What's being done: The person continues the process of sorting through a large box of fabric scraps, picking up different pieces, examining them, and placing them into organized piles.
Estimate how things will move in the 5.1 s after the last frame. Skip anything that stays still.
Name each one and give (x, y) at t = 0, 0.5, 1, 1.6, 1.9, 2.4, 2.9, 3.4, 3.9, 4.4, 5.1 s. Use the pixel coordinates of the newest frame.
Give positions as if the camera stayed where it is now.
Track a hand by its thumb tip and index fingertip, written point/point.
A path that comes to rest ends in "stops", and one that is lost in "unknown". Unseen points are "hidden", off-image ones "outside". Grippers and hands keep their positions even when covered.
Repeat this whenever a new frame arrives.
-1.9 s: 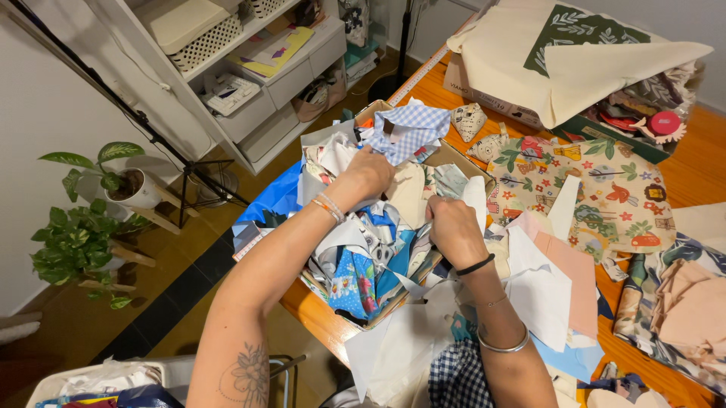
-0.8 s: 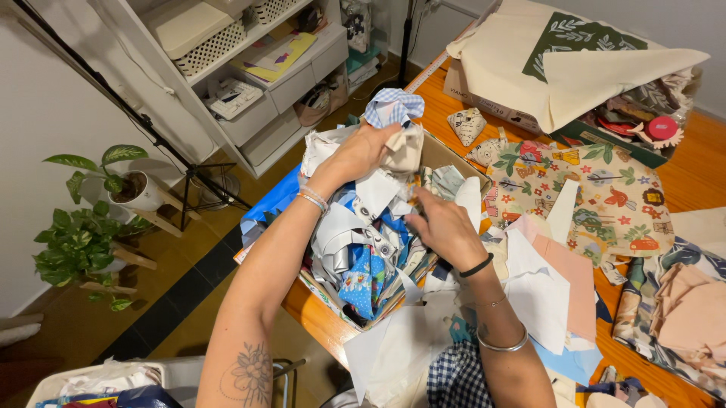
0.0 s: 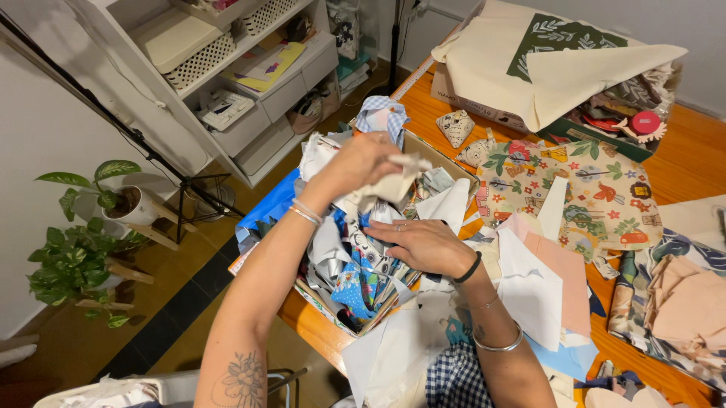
cream fabric with red print: hidden hidden hidden hidden hidden hidden (390, 238) (423, 168) (439, 168) (442, 160) (390, 193)
bright blue floral scrap: (353, 290) (353, 290) (353, 290) (353, 290) (353, 290) (334, 266) (322, 247) (342, 287) stops
left hand: (400, 169)/(405, 164) (408, 207)/(405, 214) (359, 190)/(357, 202) (409, 236)/(403, 232) (418, 264)/(416, 241) (392, 213)/(400, 200) (382, 187)/(378, 188) (377, 134)/(379, 162) (417, 194)/(399, 153) (408, 173)/(404, 144) (376, 234)/(381, 239)
right hand: (388, 251)/(368, 233) (393, 251)/(398, 255) (410, 234)/(408, 238) (411, 226)/(407, 237) (420, 211)/(411, 226) (426, 208)/(416, 219) (396, 274)/(378, 211) (437, 186)/(431, 167) (466, 176)/(460, 159) (470, 168)/(454, 150) (423, 206)/(413, 192)

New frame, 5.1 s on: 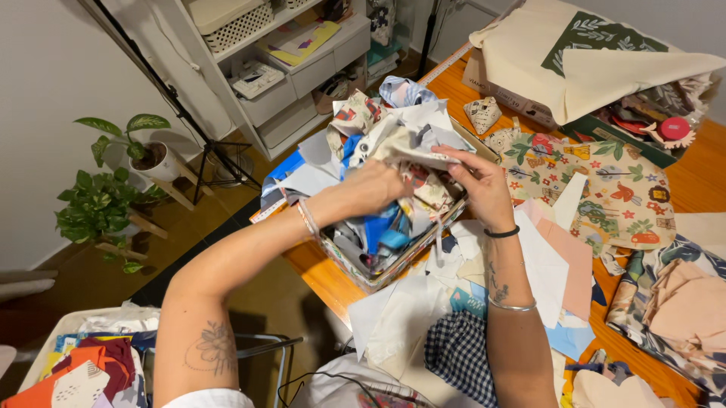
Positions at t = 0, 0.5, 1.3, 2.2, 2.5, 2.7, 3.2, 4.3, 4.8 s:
cream fabric with red print: (417, 152) (448, 158) (408, 193) hidden hidden hidden hidden hidden hidden
plain light blue fabric: hidden hidden (233, 200) (334, 193) (339, 190) (341, 184) (416, 230) stops
black and silver fabric: hidden hidden hidden hidden hidden hidden (357, 203) (395, 148) (433, 154)
left hand: (396, 197)/(400, 203) (403, 140)/(412, 138) (311, 146)/(308, 165) (395, 237)/(393, 200) (393, 251)/(391, 201) (392, 255)/(396, 200) (388, 254)/(379, 225) (383, 234)/(362, 156) (404, 189)/(392, 127)
right hand: (448, 167)/(440, 153) (461, 155)/(457, 139) (426, 194)/(418, 185) (411, 205)/(407, 201) (404, 179)/(393, 153) (407, 199)/(394, 183) (327, 171)/(309, 151) (426, 148)/(414, 146) (516, 79)/(504, 77)

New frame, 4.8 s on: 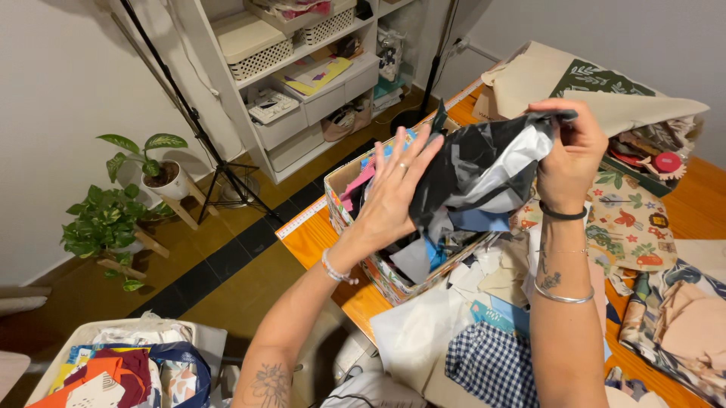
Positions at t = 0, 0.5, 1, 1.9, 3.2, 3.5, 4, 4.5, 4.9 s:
black and silver fabric: (482, 168) (560, 163) (669, 230) outside outside outside outside outside outside
silver fabric scrap: hidden hidden hidden (493, 366) outside outside outside outside outside
left hand: (442, 202)/(439, 146) (476, 133)/(481, 133) (531, 205)/(520, 192) outside/(642, 374) outside outside outside outside outside
right hand: (546, 110)/(536, 108) (623, 155)/(646, 127) outside outside outside outside outside outside outside

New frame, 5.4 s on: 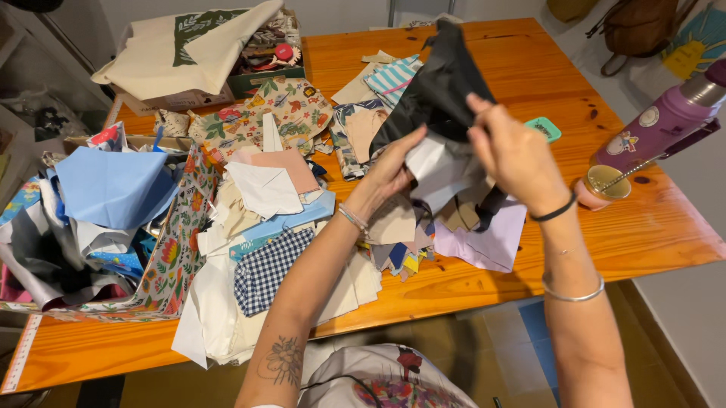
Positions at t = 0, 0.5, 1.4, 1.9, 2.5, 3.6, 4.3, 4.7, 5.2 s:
black and silver fabric: (445, 96) (538, 142) (507, 150) (509, 171) (540, 147) (509, 171) stops
silver fabric scrap: (442, 168) (556, 163) hidden hidden hidden hidden hidden hidden hidden
brown paper piece: (467, 210) (473, 189) (501, 132) (499, 143) (520, 162) (478, 188) stops
lilac fabric: (482, 235) (482, 235) (482, 235) (482, 235) (474, 196) (357, 178) (18, 212) (58, 240) (112, 216)
left hand: (425, 132)/(438, 136) (471, 190)/(473, 177) (508, 187)/(512, 144) (497, 187)/(499, 141) (460, 173)/(448, 168) (331, 148)/(321, 125) outside (1, 263)/outside (120, 253)/(101, 221)
right hand: (474, 131)/(488, 121) (607, 142)/(603, 118) (510, 166)/(526, 129) (538, 165)/(535, 155) (570, 163)/(580, 124) (387, 161)/(401, 118) (70, 119)/(68, 117) (45, 143)/(27, 120) (101, 245)/(96, 213)

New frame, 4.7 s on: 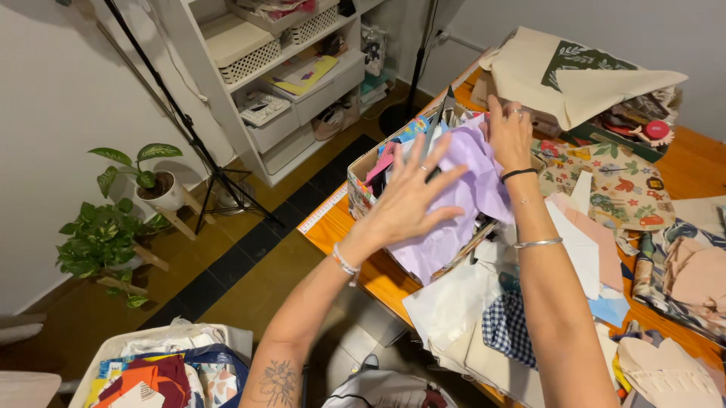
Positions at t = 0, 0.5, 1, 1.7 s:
lilac fabric: (454, 198) (443, 184) (446, 166) (446, 166)
left hand: (462, 210)/(459, 167) (425, 212)/(428, 179) (418, 220)/(420, 177) (545, 375)/(582, 323)
right hand: (485, 118)/(494, 97) (428, 202)/(435, 173) (478, 183)/(473, 168) (591, 288)/(623, 274)

